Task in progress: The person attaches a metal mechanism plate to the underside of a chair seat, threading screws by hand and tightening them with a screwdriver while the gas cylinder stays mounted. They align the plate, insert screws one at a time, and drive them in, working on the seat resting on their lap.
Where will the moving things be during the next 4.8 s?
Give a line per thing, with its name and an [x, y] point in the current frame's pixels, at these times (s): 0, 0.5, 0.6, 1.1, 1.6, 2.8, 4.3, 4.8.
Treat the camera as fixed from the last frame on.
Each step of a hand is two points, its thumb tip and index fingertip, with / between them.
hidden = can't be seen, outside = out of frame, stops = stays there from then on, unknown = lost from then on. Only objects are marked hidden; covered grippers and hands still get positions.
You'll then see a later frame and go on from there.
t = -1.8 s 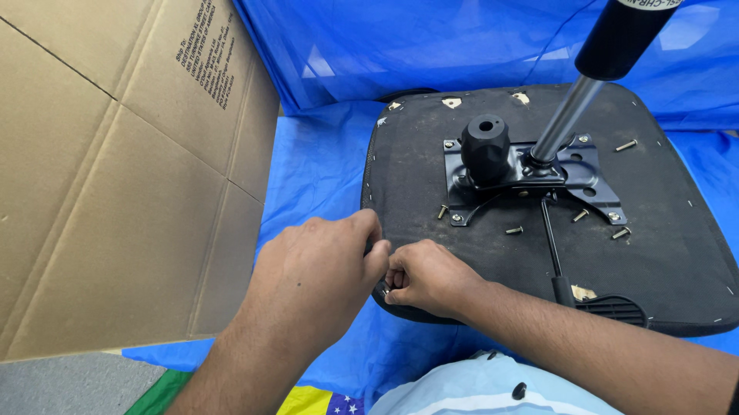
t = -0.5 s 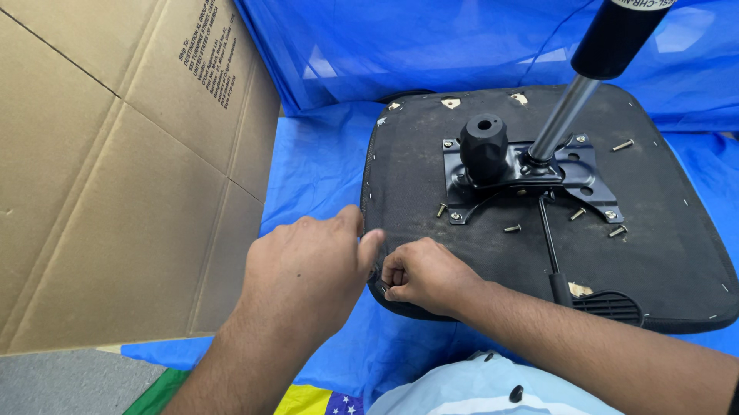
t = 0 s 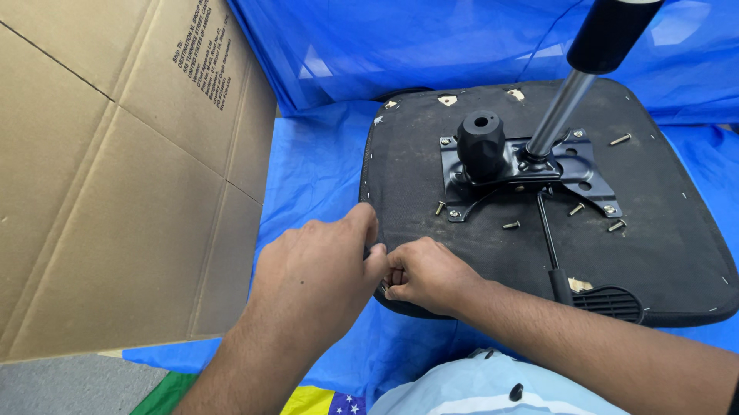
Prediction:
left hand: [382, 256]/[359, 250] [370, 253]/[353, 234] [380, 262]/[362, 231] [385, 278]/[377, 256] [395, 267]/[364, 243] [384, 279]/[370, 231] [387, 268]/[362, 255] [384, 273]/[367, 248]

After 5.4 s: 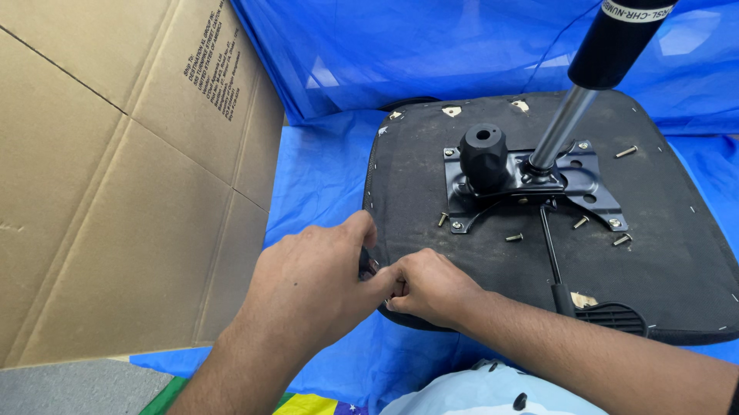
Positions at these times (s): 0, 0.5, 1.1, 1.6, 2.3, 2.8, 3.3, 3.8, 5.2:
black-handled screwdriver: [367, 262] [366, 258] [365, 265] [364, 260] [369, 268] [366, 260] [362, 250] [356, 248] [357, 245]
metal screw: [442, 219] [442, 219] [442, 219] [442, 219] [442, 219] [442, 219] [442, 219] [443, 228] [480, 297]
left hand: [382, 277]/[357, 255] [380, 268]/[362, 249] [384, 274]/[359, 257] [385, 266]/[358, 249] [389, 286]/[375, 244] [391, 271]/[365, 245] [388, 268]/[361, 250] [387, 261]/[361, 244] [381, 257]/[358, 243]
right hand: [391, 303]/[396, 301] [391, 305]/[397, 301] [392, 303]/[397, 299] [393, 303]/[398, 299] [394, 308]/[395, 296] [396, 306]/[394, 294] [406, 292]/[403, 279] [450, 234]/[440, 228] [478, 304]/[466, 294]

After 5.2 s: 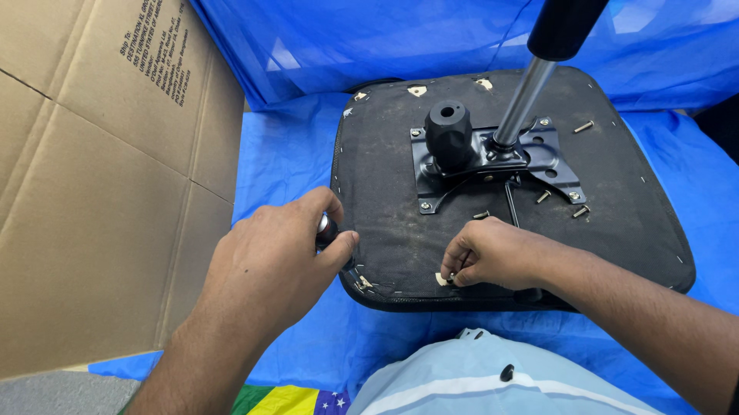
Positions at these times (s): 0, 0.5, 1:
black-handled screwdriver: [327, 229] [316, 224] [416, 230]
left hand: [351, 240]/[328, 228] [350, 229]/[326, 226] [443, 240]/[417, 227]

